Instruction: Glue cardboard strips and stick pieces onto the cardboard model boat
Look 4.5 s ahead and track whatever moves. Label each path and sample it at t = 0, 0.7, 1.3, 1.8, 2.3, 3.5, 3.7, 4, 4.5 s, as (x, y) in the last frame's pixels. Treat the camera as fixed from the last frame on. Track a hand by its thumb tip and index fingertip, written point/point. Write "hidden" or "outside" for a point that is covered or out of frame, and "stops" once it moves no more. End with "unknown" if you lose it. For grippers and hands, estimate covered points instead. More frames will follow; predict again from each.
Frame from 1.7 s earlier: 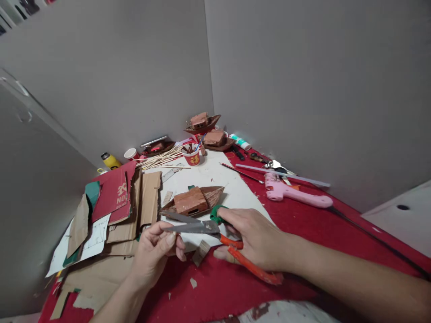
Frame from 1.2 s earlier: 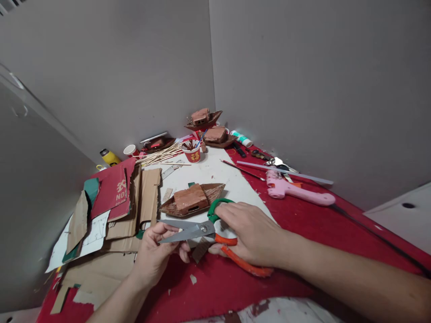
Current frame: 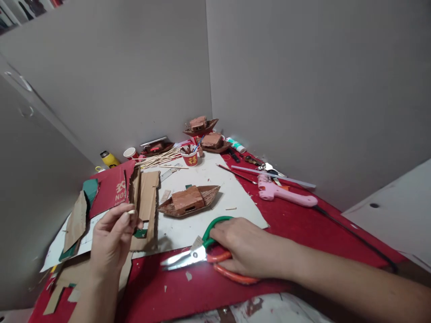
short wooden stick piece: (131, 213) hidden hidden hidden hidden hidden hidden (189, 211) (184, 209)
pink hot glue gun: (279, 192) (279, 192) (279, 192) (279, 192) (279, 192) (279, 192) (279, 192) (277, 192) (305, 175)
left hand: (131, 217)/(133, 209) (187, 212)/(194, 208) (187, 215)/(195, 207) (182, 220)/(194, 204) (187, 218)/(195, 203) (191, 232)/(199, 221) (191, 228)/(198, 219) (188, 214)/(189, 209) (184, 210)/(185, 209)
right hand: (219, 256)/(221, 248) (211, 211)/(215, 211) (213, 206)/(218, 208) (211, 210)/(220, 214) (211, 211)/(220, 215) (267, 165)/(267, 167) (276, 187)/(275, 184) (283, 196)/(281, 192) (286, 169)/(287, 176)

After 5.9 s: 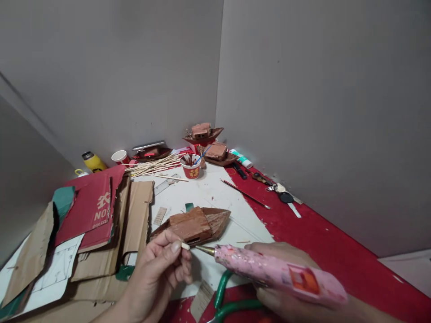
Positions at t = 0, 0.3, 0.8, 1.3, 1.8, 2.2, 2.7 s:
pink hot glue gun: hidden (270, 278) (270, 281) (260, 273) (254, 272) (260, 275) (258, 252)
left hand: (184, 243)/(182, 251) (188, 245)/(183, 252) (187, 246)/(183, 252) (189, 246)/(183, 250) (193, 245)/(184, 246) (190, 245)/(183, 250) (187, 245)/(182, 251)

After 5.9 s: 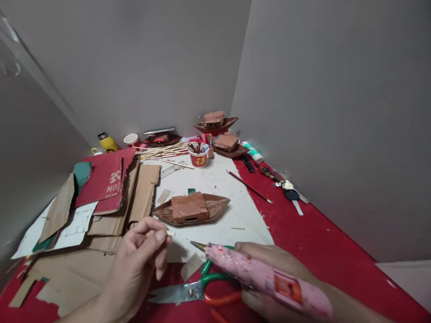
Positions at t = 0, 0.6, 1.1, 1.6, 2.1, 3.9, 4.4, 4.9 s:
short wooden stick piece: (170, 233) (182, 240) (171, 242) hidden hidden (177, 242) (187, 244) (189, 249)
pink hot glue gun: (264, 278) (259, 265) (248, 255) (243, 267) (236, 275) (258, 258) stops
left hand: (167, 230)/(163, 234) (180, 233)/(177, 244) (170, 230)/(173, 245) (242, 302)/(193, 317) (246, 304)/outside (185, 244)/(176, 232) (188, 246)/(187, 240) (192, 252)/(185, 239)
right hand: (239, 297)/(221, 272) (238, 283)/(208, 256) (232, 270)/(212, 254) (234, 274)/(229, 262) (233, 286)/(235, 280) (240, 274)/(211, 250) (245, 279)/(212, 251) (234, 280)/(208, 253)

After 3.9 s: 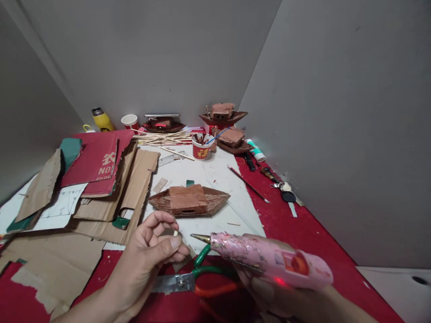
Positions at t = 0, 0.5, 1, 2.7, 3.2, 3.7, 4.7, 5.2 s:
short wooden stick piece: (176, 234) (186, 237) (188, 241) (182, 215) (190, 211) (186, 211) (189, 209) (190, 208)
pink hot glue gun: (268, 258) (268, 258) (266, 259) hidden hidden (279, 233) hidden hidden
left hand: (185, 237)/(174, 223) (188, 239)/(185, 232) (191, 246)/(183, 230) (177, 219)/(176, 220) (177, 218)/(186, 214) (179, 218)/(180, 213) (182, 215)/(186, 212) (184, 214)/(188, 213)
right hand: (248, 275)/(213, 245) (252, 280)/(213, 246) (238, 279)/(209, 248) unknown

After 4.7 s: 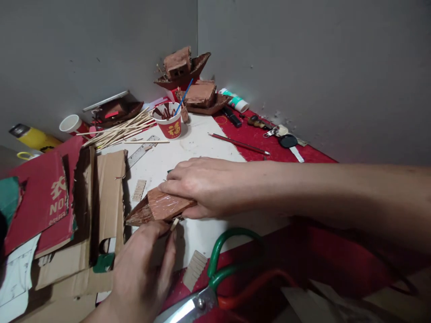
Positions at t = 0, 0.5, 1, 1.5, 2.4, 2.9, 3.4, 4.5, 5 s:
left hand: (169, 236)/(172, 230) (171, 233)/(175, 231) (173, 231)/(178, 222) (176, 226)/(184, 222) (167, 237)/(175, 221) (168, 227)/(176, 216) (170, 230)/(179, 215) (174, 231)/(185, 215) (154, 228)/(156, 225)
right hand: (184, 211)/(168, 198) (187, 211)/(170, 198) (193, 208)/(174, 204) (191, 207)/(172, 203) (188, 208)/(173, 202) (190, 208)/(172, 201) (190, 209)/(171, 200) (189, 208)/(174, 202) (191, 210)/(171, 204)

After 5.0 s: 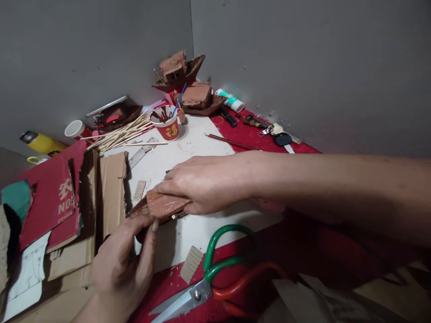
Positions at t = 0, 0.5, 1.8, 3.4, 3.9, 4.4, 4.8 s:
pink hot glue gun: hidden hidden hidden (225, 217) hidden outside hidden
small corrugated cardboard strip: (191, 264) (191, 264) (189, 256) (144, 211) (127, 198) hidden hidden
left hand: (151, 225)/(153, 222) (151, 248)/(154, 265) (180, 265)/(181, 276) (137, 226)/(137, 222) (117, 203)/(115, 196) (277, 207)/(272, 209) (341, 226)/(329, 219)
right hand: (186, 207)/(168, 203) (217, 201)/(203, 194) unknown

